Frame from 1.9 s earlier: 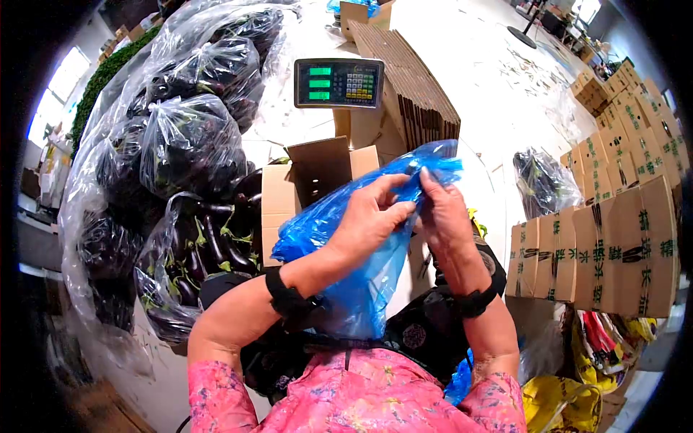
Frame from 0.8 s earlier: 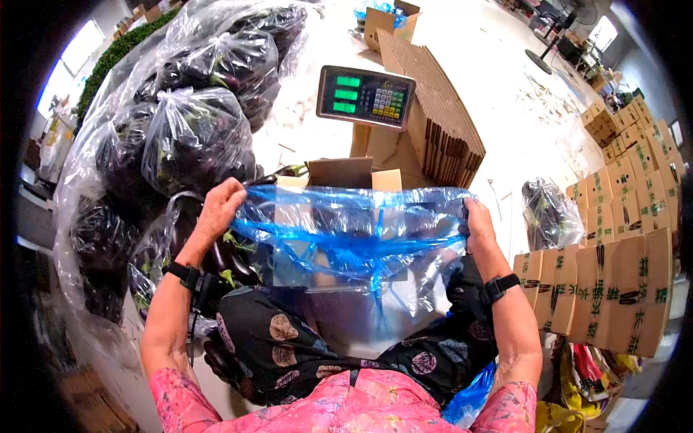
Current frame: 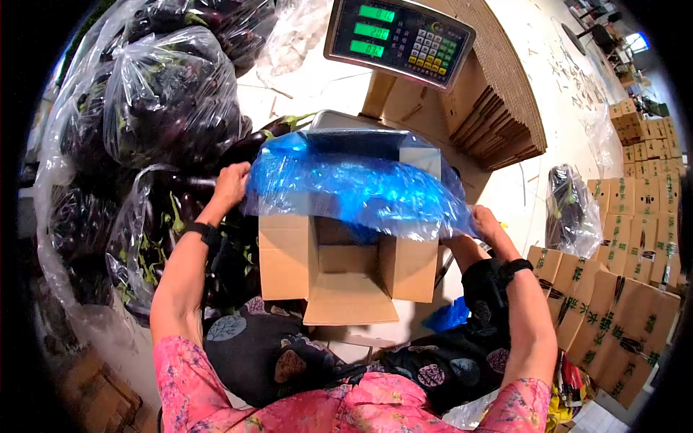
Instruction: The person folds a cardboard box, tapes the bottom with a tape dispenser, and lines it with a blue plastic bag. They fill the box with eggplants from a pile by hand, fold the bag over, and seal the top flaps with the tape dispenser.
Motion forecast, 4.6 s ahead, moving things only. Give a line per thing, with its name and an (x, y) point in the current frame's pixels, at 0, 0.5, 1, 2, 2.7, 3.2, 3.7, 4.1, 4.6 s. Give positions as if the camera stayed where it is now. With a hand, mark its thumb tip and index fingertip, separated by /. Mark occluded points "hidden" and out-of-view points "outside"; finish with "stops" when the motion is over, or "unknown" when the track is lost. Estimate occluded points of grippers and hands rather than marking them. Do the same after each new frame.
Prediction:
blue plastic bag: (357, 189) (365, 210) (364, 252) (352, 227) (388, 232) (380, 234) (377, 217) (353, 212) (350, 213)
purple eggplant: hidden hidden hidden hidden (249, 174) (265, 170) (204, 147) (184, 186) (325, 208)
left hand: (250, 170)/(248, 171) (322, 270)/(338, 188) (316, 339)/(322, 329) (290, 226)/(264, 177) (278, 221)/(275, 206) (266, 178)/(264, 166) (210, 161)/(200, 149) (176, 182)/(205, 169) (271, 225)/(285, 208)
right hand: (461, 217)/(459, 211) (400, 275)/(422, 204) (439, 325)/(424, 311) (368, 253)/(360, 238) (352, 243)/(351, 243) (348, 234)/(345, 237) (346, 223)/(340, 227) (352, 210)/(362, 208) (322, 206)/(327, 195)

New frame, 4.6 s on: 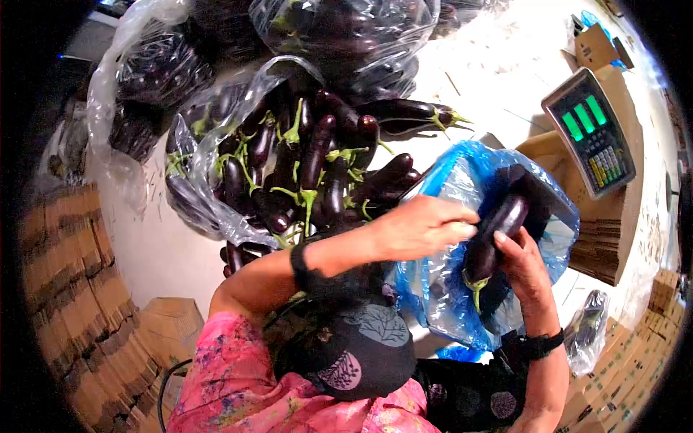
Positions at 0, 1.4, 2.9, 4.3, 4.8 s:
curved purple eggplant: (398, 110) (384, 88) (471, 257) hidden hidden
large purple eggplant: hidden hidden hidden (333, 247) (314, 242)
left hand: (471, 231)/(474, 217) (402, 88)/(397, 79) (485, 258)/(502, 245) (308, 212)/(306, 189) (331, 238)/(333, 211)
right hand: (499, 236)/(494, 223) (447, 232)/(454, 241) (479, 301)/(487, 288) (443, 325)/(425, 298) (446, 328)/(433, 301)

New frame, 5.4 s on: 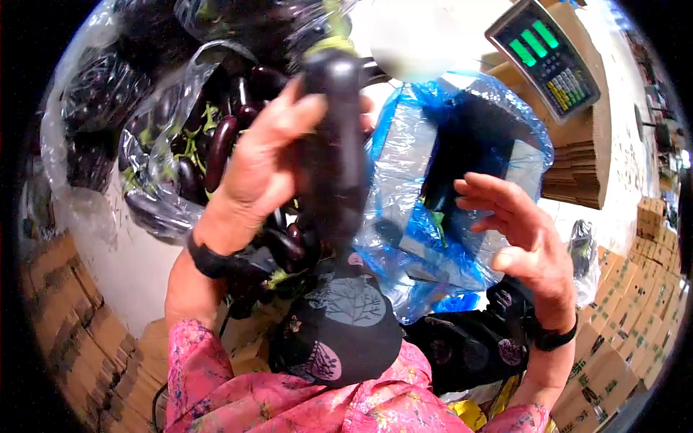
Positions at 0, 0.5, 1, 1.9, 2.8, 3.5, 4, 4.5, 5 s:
large purple eggplant: (334, 146) (479, 221) (477, 246) (510, 278) (521, 281) (420, 156) (264, 231) (293, 222) (293, 222)
purple eggplant: hidden hidden (267, 189) (238, 127) (431, 187) hidden hidden hidden hidden
left hand: (306, 91)/(350, 78) (283, 115)/(295, 103) (258, 160)/(257, 149) (218, 153)/(232, 148) (443, 178)/(449, 159) (416, 75)/(401, 38) (278, 205)/(259, 189) (290, 145)/(273, 118) (279, 93)/(282, 78)
right hand: (484, 262)/(472, 180) (483, 222)/(478, 195) (490, 265)/(479, 222) (526, 272)/(501, 234) (533, 280)/(520, 253) (492, 189)/(474, 186) (421, 169)/(428, 177) (417, 192)/(424, 183) (410, 194)/(431, 193)

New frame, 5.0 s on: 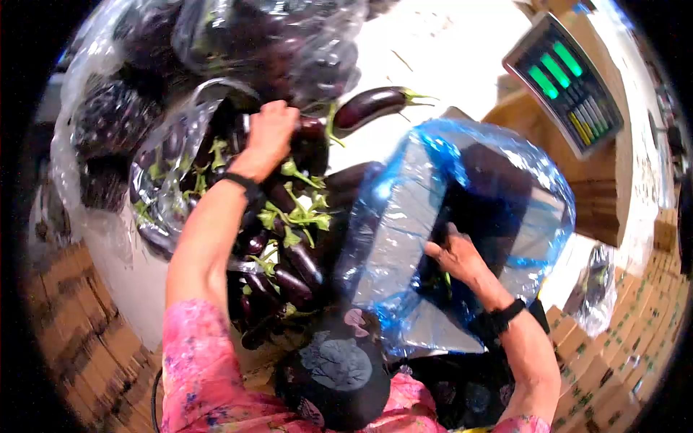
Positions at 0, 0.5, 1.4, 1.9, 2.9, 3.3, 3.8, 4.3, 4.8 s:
purple eggplant: (279, 126) (354, 184) (464, 262) (447, 262) hidden hidden hidden hidden hidden
purple eggplant: (347, 181) (347, 181) (347, 181) (347, 181) (347, 181) (347, 181) (353, 177) (350, 148) (354, 344)
left hand: (284, 133)/(287, 117) (397, 230)/(375, 137) (468, 258)/(481, 252) (453, 227)/(462, 212) (483, 255)/(493, 244) (326, 180)/(329, 159) (359, 174)/(363, 168) (358, 158)/(352, 137) (358, 299)/(314, 292)
right hand: (420, 245)/(444, 238) (499, 226)/(459, 243) (466, 285)/(482, 262) (451, 292)/(454, 280) (454, 284)/(454, 266) (453, 296)/(459, 263) (453, 296)/(458, 269) (449, 298)/(459, 271) (450, 332)/(436, 291)

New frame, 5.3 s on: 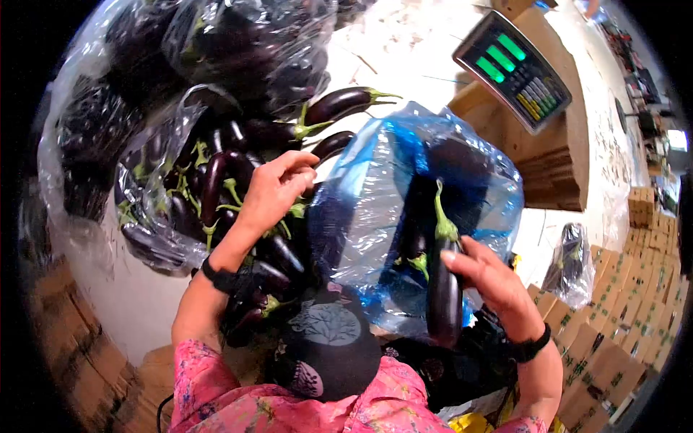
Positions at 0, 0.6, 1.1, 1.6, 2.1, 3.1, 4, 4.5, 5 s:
purple eggplant: (444, 290) (412, 233) (411, 231) hidden hidden (411, 238) stops
plump purple eggplant: hidden (322, 192) (283, 153) (365, 307) (441, 240) (443, 234) (443, 234) (426, 236) hidden
purple eggplant: hidden hidden hidden hidden hidden hidden (276, 126) (404, 231) (462, 230)
left hand: (310, 176)/(315, 162) (326, 190)/(327, 176) (287, 173)/(278, 154) (413, 290)/(446, 251) (422, 223)/(454, 222) (286, 191)/(286, 186) (275, 102)/(272, 79) (429, 233)/(422, 155) (451, 249)/(501, 225)
right hand: (448, 255)/(439, 251) (407, 222)/(418, 215) (400, 221)/(419, 213) (490, 194)/(490, 180) (485, 235)/(487, 215) (504, 236)/(501, 224) (463, 234)/(466, 222) (419, 241)/(455, 205) (416, 271)/(451, 227)

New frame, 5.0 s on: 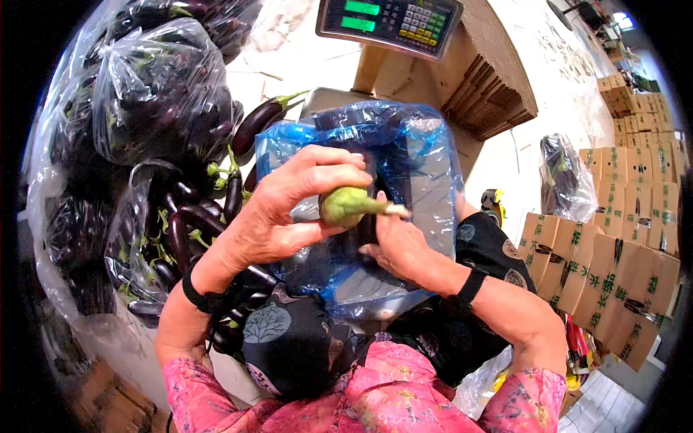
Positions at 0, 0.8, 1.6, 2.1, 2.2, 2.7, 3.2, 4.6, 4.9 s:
purple eggplant: (341, 200) (375, 201) (371, 184) stops
purple eggplant: hidden hidden hidden hidden hidden hidden (233, 216) (343, 223) (344, 226)
left hand: (338, 225)/(368, 179) (377, 216)/(394, 197) (331, 189)/(335, 162) (241, 187)/(240, 178) (236, 198)/(235, 190) (219, 217)/(217, 211) (239, 205)/(227, 194) (349, 227)/(334, 177) (341, 218)/(341, 174)
right hand: (364, 251)/(385, 194) (396, 215)/(398, 205) (436, 163)/(444, 137) (444, 159)/(450, 132) (441, 161)/(446, 135) (418, 175)/(417, 158) (400, 184)/(393, 169) (424, 208)/(427, 190) (426, 211)/(430, 195)

